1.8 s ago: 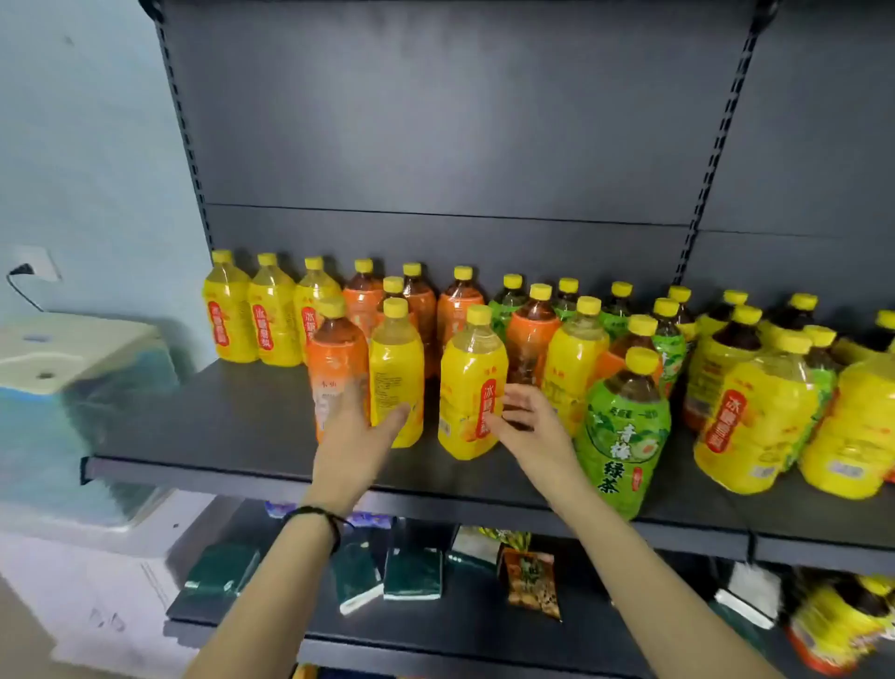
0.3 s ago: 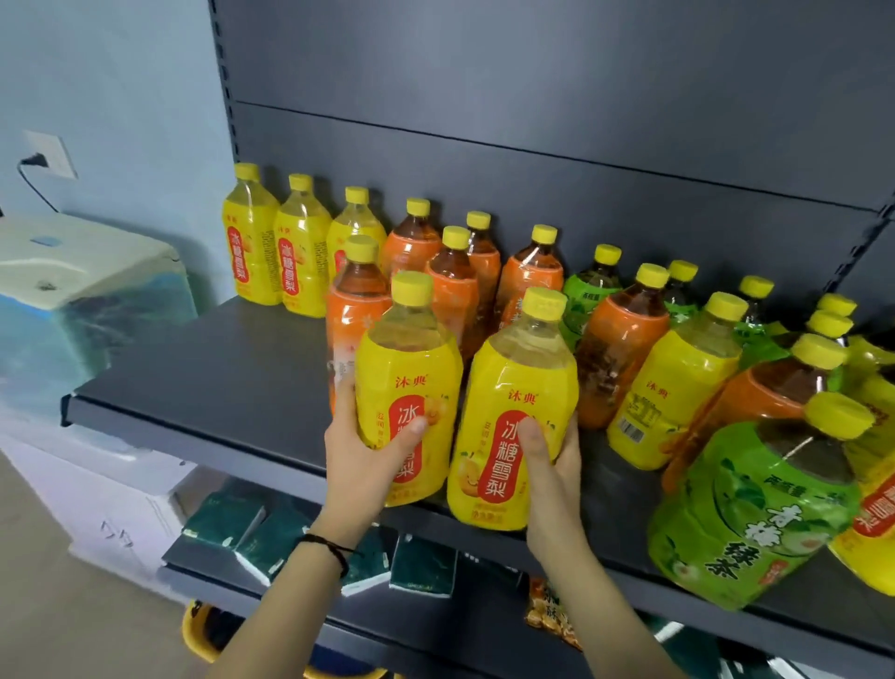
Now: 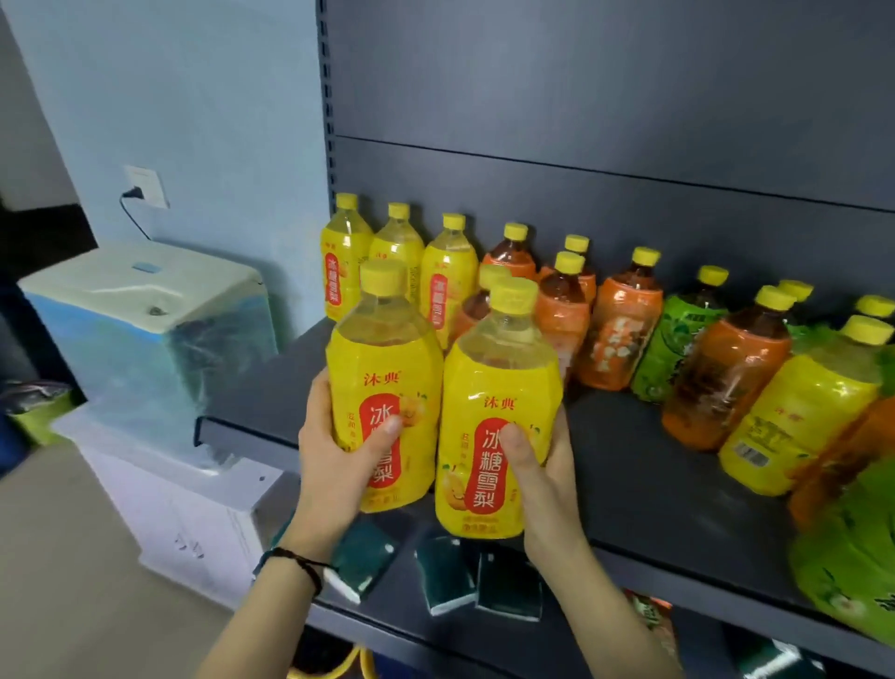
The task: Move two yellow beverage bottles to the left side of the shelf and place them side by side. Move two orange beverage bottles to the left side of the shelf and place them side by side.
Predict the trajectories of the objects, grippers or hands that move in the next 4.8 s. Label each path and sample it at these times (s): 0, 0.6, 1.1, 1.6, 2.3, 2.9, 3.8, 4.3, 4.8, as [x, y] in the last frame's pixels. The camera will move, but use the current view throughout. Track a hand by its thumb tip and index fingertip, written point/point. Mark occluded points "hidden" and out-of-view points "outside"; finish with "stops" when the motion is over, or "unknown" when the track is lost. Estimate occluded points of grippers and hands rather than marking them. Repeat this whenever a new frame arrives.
yellow pear drink bottle: [383, 392] [253, 326] [302, 306] [314, 293] [329, 280] [319, 286] stops
yellow pear drink bottle: [496, 417] [314, 343] [361, 316] [374, 295] stops
orange jasmine tea bottle: [473, 311] [473, 311] [473, 311] [473, 311] [473, 311] [473, 311] [484, 347] [473, 339] [480, 334]
orange jasmine tea bottle: [562, 315] [562, 315] [562, 315] [562, 315] [562, 315] [562, 315] [548, 338] [542, 345] [553, 361]
left hand: [399, 415]/[359, 364] [246, 323]/[242, 297] [292, 311]/[282, 275] [313, 317]/[297, 269] [327, 303]/[307, 255] [345, 373]/[342, 351] [505, 388]/[470, 316] [479, 369]/[450, 324] [495, 356]/[460, 319]
right hand: [498, 446]/[515, 379] [290, 336]/[364, 310] [337, 316]/[405, 296] [358, 292]/[412, 277] [368, 292]/[413, 280] [416, 428]/[412, 414] [533, 359]/[583, 320] [532, 361]/[571, 334] [528, 380]/[579, 345]

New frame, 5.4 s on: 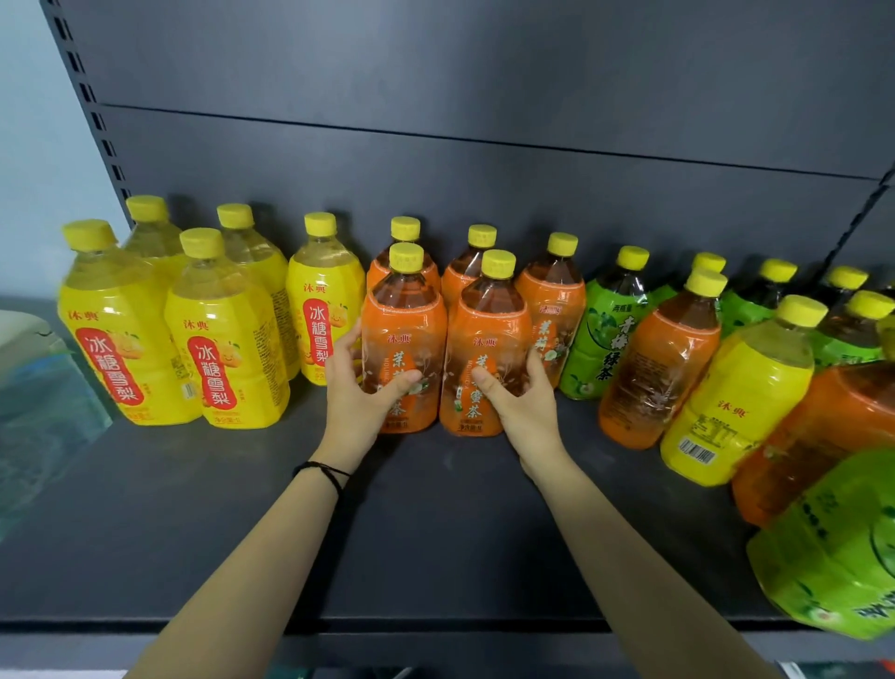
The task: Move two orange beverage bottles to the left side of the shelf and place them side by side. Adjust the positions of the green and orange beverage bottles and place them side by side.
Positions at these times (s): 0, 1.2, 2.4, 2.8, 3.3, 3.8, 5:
green plum tea bottle: [832, 546] [832, 546] [717, 494] [716, 477] [773, 464] [796, 439] [856, 434]
orange jasmine tea bottle: [811, 434] [811, 434] [849, 450] outside outside outside [845, 474]
left hand: [421, 365]/[363, 324] [606, 585]/[582, 555] [849, 560]/[735, 449] [832, 537]/[729, 438] [894, 515]/[776, 427] [876, 488]/[792, 424] [700, 381]/[634, 325]
right hand: [469, 362]/[508, 329] [752, 614]/[742, 580] [885, 471]/[861, 396] outside/[840, 431] outside outside [804, 487]/[846, 428]

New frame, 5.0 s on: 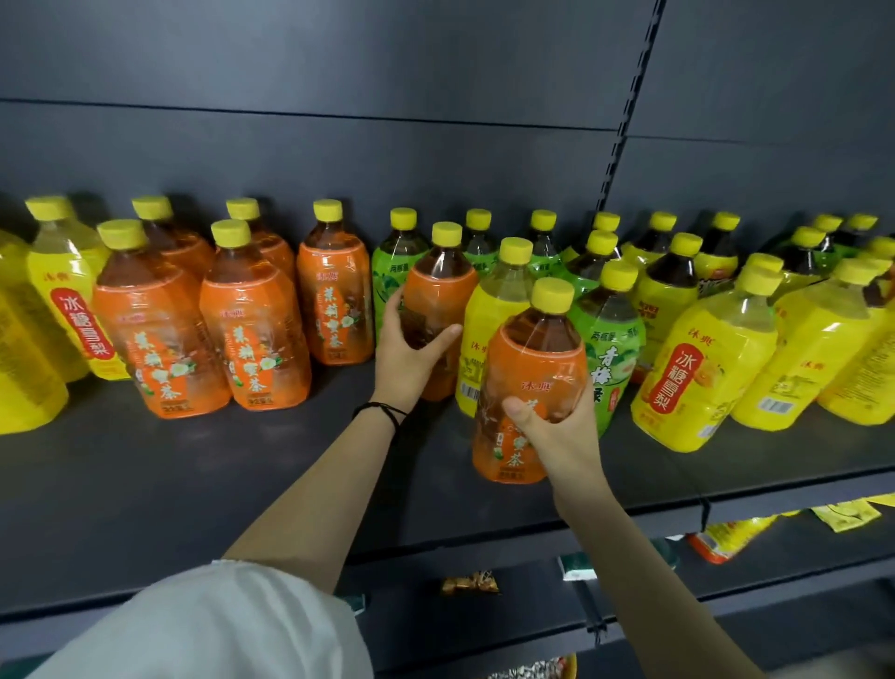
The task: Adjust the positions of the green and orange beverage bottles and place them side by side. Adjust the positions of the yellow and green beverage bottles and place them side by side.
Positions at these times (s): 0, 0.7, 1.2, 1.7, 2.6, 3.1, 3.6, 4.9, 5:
green plum tea bottle: [608, 347] [608, 347] [608, 347] [608, 347] [608, 347] [608, 347] [608, 347] [552, 354] [543, 355]
orange jasmine tea bottle: [529, 388] [521, 387] [376, 404] [342, 342] [343, 319] [340, 299] stops
orange jasmine tea bottle: [435, 315] [415, 378] [246, 428] [143, 382] [154, 370] [146, 374] stops
yellow pear drink bottle: [492, 319] [492, 319] [492, 319] [492, 319] [492, 319] [492, 319] [492, 319] [427, 364] [417, 368]
left hand: [457, 327]/[405, 283] [442, 394]/[377, 333] [259, 454]/[207, 377] [142, 403]/[104, 355] [142, 399]/[111, 355] [123, 451]/[111, 439] [518, 486]/[484, 444] [458, 412]/[389, 351] [460, 416]/[377, 355]
right hand: [495, 405]/[555, 350] [514, 412]/[541, 339] [361, 423]/[416, 340] [332, 347]/[386, 316] [351, 363]/[385, 339] [439, 393]/[447, 379] [677, 468]/[684, 426] [557, 371]/[561, 323] [546, 371]/[553, 323]

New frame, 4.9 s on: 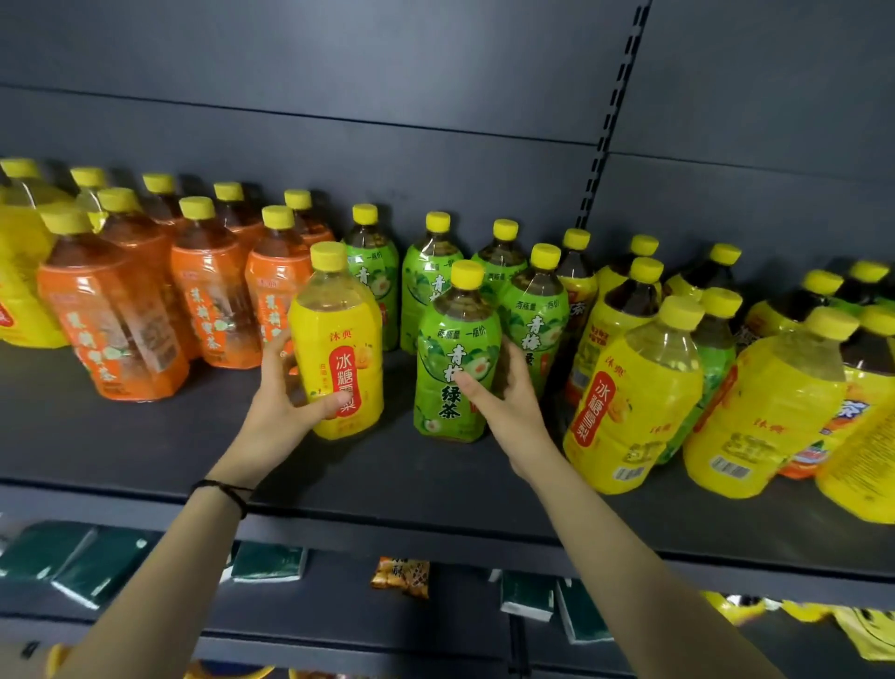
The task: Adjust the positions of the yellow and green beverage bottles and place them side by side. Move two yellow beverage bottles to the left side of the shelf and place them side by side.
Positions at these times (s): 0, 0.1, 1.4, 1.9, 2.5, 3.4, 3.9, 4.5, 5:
green plum tea bottle: [456, 358] [449, 358] [403, 350] [374, 311] [365, 303] [362, 310] stops
yellow pear drink bottle: [337, 347] [321, 348] [264, 344] [264, 344] [264, 344] [264, 344] [264, 344] [262, 343] [292, 407]
green plum tea bottle: [536, 315] [536, 315] [524, 329] [461, 324] [436, 319] stops
yellow pear drink bottle: [635, 400] [635, 400] [635, 400] [635, 400] [635, 400] [635, 400] [558, 387] [464, 371] [458, 389]
left hand: [350, 395]/[302, 328] [339, 397]/[289, 329] [428, 364]/[377, 305] [397, 308]/[336, 287] [379, 316]/[323, 295] [375, 439]/[366, 432] [334, 437]/[319, 423] [299, 376]/[214, 335] [335, 457]/[271, 405]
right hand: [451, 374]/[489, 332] [445, 373]/[482, 331] [521, 316]/[552, 303] [452, 307]/[491, 287] [426, 302]/[470, 276] [636, 439]/[677, 433] [550, 410]/[602, 363] [443, 393]/[491, 344] [443, 414]/[481, 357]

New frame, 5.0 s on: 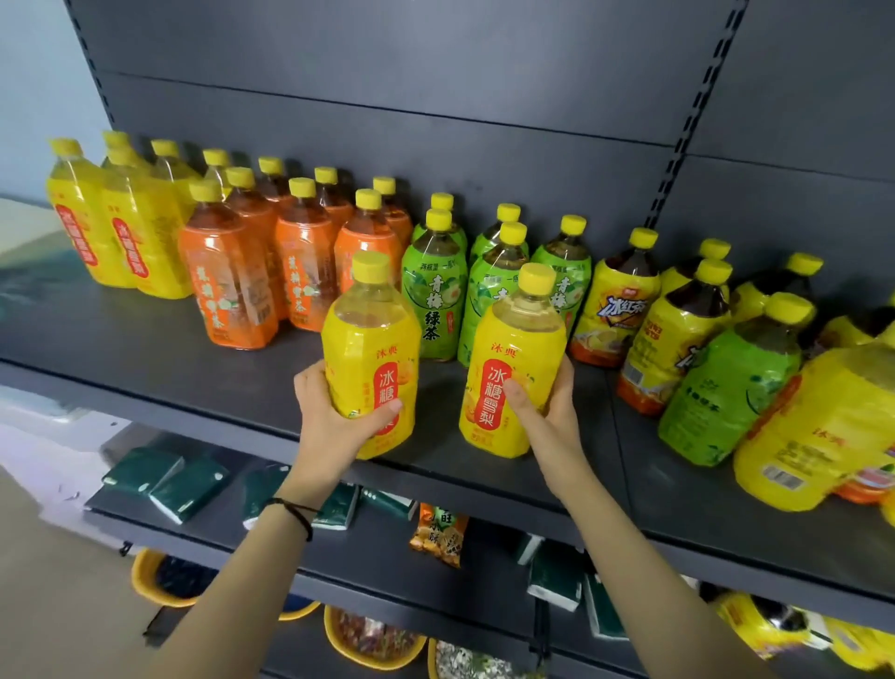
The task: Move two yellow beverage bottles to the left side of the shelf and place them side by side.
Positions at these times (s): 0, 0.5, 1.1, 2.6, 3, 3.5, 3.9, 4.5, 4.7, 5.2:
yellow pear drink bottle: [371, 361] [290, 414] outside [56, 236] stops
yellow pear drink bottle: [513, 367] [402, 389] [71, 310] [169, 235] [184, 240] [188, 228] stops
left hand: [403, 408]/[351, 359] [305, 454]/[280, 394] outside [43, 266]/[46, 237] [41, 269]/[42, 239] [32, 300]/[30, 308] [110, 315]/[140, 298] [438, 450]/[451, 425] [543, 488]/[553, 451] [815, 485]/[773, 411]
right hand: [501, 381]/[539, 339] [378, 390]/[429, 348] [25, 303]/[108, 275] [152, 238]/[208, 224] [184, 259]/[218, 243] [167, 295]/[165, 290] [217, 359]/[230, 352] [585, 544]/[596, 528] [696, 582]/[708, 559] outside

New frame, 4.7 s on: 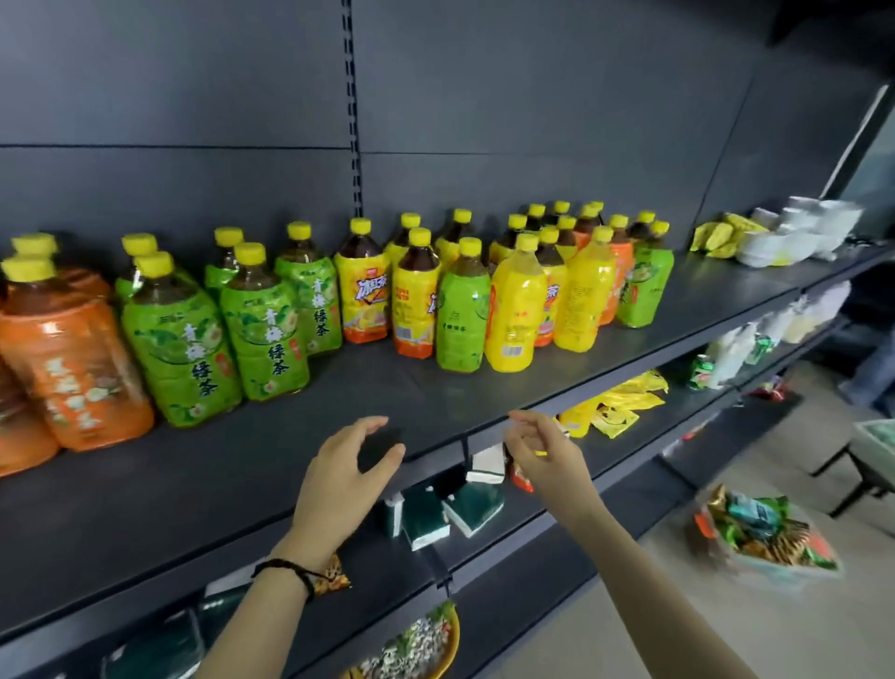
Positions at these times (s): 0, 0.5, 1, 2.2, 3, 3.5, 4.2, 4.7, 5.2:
yellow pear drink bottle: [515, 308] [515, 308] [507, 301] [529, 346] outside outside outside outside outside
yellow pear drink bottle: [585, 293] [585, 293] [587, 291] [564, 316] [97, 532] outside outside outside outside
left hand: [399, 444]/[390, 414] [529, 344]/[493, 313] [545, 333]/[484, 318] [555, 343]/[483, 339] outside outside outside outside outside
right hand: [510, 434]/[508, 417] [568, 341]/[572, 327] [585, 298]/[599, 273] [591, 315]/[552, 293] [91, 563]/[109, 445] outside outside outside outside

